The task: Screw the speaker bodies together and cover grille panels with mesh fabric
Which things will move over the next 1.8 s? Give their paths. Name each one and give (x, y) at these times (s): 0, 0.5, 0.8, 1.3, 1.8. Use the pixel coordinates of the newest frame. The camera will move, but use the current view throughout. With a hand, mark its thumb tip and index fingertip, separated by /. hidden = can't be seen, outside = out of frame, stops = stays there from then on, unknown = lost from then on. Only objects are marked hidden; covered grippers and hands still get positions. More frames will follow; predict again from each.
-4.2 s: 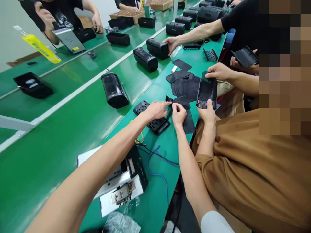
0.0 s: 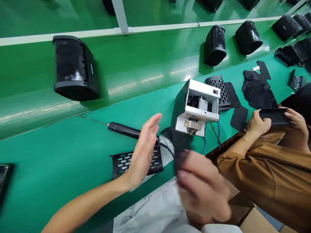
black mesh fabric sheet: (162, 155) (145, 155) (140, 159) (147, 159) (173, 150)
left hand: (155, 131)/(161, 116) (135, 124)/(161, 113) (130, 124)/(158, 115) (134, 126)/(168, 117) (144, 119)/(173, 125)

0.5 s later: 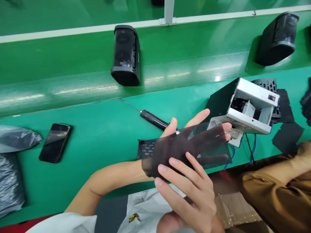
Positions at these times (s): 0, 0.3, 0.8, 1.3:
black mesh fabric sheet: (185, 149) (181, 151) (180, 153) (207, 151)
left hand: (175, 115)/(209, 110) (174, 114)/(210, 111) (179, 117)/(214, 115) (185, 112)/(212, 125)
right hand: (154, 232)/(156, 187) (180, 219)/(173, 197) (212, 152)/(221, 141) (243, 153)/(238, 156)

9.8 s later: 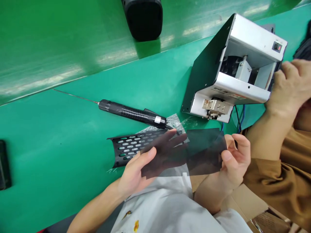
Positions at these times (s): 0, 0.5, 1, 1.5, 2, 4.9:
black perforated grille panel: (138, 148) (138, 148) (138, 148) (138, 148) (138, 148) (118, 112)
left hand: (157, 146)/(174, 131) (161, 148)/(163, 147) (160, 148)/(160, 149) (155, 148)/(155, 149) (149, 148)/(150, 154) (119, 136)/(109, 107)
right hand: (220, 150)/(228, 137) (219, 149)/(229, 136) (219, 147)/(231, 135) (217, 146)/(227, 135) (216, 144)/(226, 135) unknown

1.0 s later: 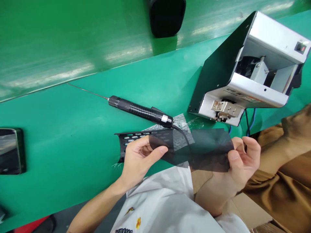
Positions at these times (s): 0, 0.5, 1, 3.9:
black perforated grille panel: (145, 145) (145, 145) (145, 145) (128, 108)
left hand: (166, 147)/(167, 148) (162, 146)/(162, 147) (155, 145)/(156, 152) (127, 132)/(120, 103)

